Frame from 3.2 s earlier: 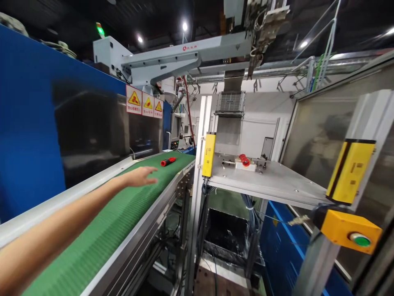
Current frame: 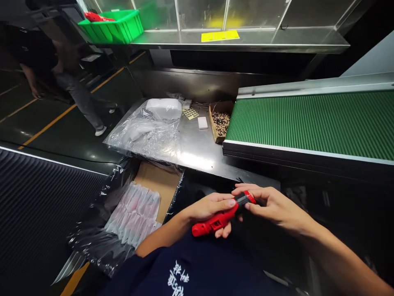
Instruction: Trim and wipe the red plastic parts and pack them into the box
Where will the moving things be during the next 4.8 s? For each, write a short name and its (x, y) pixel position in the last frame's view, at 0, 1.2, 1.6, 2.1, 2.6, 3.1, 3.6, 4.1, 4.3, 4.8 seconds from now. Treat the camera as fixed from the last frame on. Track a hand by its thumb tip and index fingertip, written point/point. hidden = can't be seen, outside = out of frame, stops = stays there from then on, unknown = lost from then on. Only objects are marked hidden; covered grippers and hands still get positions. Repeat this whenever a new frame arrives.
red plastic housing with black grip: (223, 215) (205, 195) (203, 188) (215, 200) (215, 204) (213, 198) (213, 197) (216, 197) (216, 197) (212, 193)
left hand: (237, 201)/(241, 216) (212, 179)/(221, 194) (209, 173)/(222, 184) (221, 187)/(234, 194) (225, 193)/(236, 196) (220, 182)/(232, 196) (221, 180)/(233, 192) (226, 181)/(234, 193) (227, 181)/(235, 190) (222, 178)/(233, 191)
right hand: (241, 205)/(239, 212) (236, 124)/(233, 114) (229, 180)/(223, 171) (234, 199)/(232, 196) (235, 197)/(238, 204) (254, 172)/(260, 172) (231, 176)/(222, 166) (229, 180)/(225, 169) (231, 175)/(223, 177) (232, 173)/(221, 166)

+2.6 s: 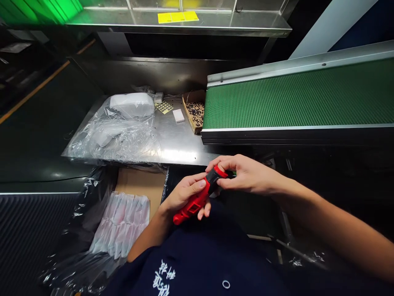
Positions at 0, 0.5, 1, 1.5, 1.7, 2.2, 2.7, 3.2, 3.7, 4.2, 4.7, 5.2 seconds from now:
red plastic housing with black grip: (199, 196) (197, 191) (196, 191) (199, 190) (199, 191) (196, 187) (186, 178) (182, 175) (183, 184) (179, 181) (176, 178) (173, 175)
white sponge pad: (179, 115) (179, 115) (179, 115) (179, 115) (179, 115) (179, 115) (179, 115) (179, 115) (179, 115) (179, 115) (168, 130) (190, 173)
left hand: (208, 183)/(219, 182) (202, 172)/(216, 183) (202, 171)/(216, 179) (208, 170)/(217, 180) (208, 171)/(218, 177) (203, 168)/(216, 179) (183, 160)/(197, 167) (172, 174)/(160, 164) (183, 199)/(180, 181) unknown
right hand: (218, 184)/(221, 189) (231, 156)/(235, 155) (211, 165)/(202, 157) (210, 169)/(206, 159) (211, 164)/(205, 167) (211, 162)/(201, 158) (198, 170)/(192, 164) (190, 179)/(191, 170) (184, 161)/(182, 171) (169, 138)/(176, 132) (164, 137)/(167, 128) (188, 181)/(179, 173)

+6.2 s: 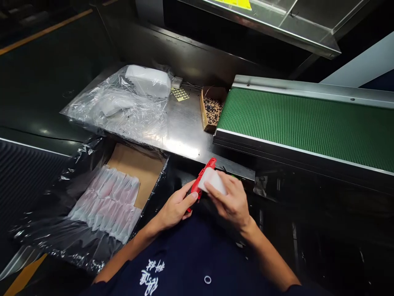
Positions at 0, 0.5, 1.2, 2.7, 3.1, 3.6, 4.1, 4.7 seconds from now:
red plastic housing with black grip: (200, 182) (204, 182) (200, 182) (213, 180) (210, 177) (208, 178) (205, 179) (184, 164)
white sponge pad: (212, 182) (229, 169) (210, 187) (239, 171) (250, 175) (244, 175) (237, 170) (215, 174)
left hand: (200, 191)/(202, 180) (202, 192)/(206, 184) (200, 194)/(202, 179) (199, 189)/(206, 178) (196, 185)/(203, 176) (198, 186)/(201, 180) (198, 186)/(202, 179) (179, 172)/(181, 166)
right hand: (212, 188)/(206, 178) (225, 177)/(222, 166) (209, 196)/(201, 187) (237, 179)/(234, 170) (264, 171)/(243, 165) (260, 171)/(239, 166) (233, 179)/(232, 169) (214, 177)/(213, 170)

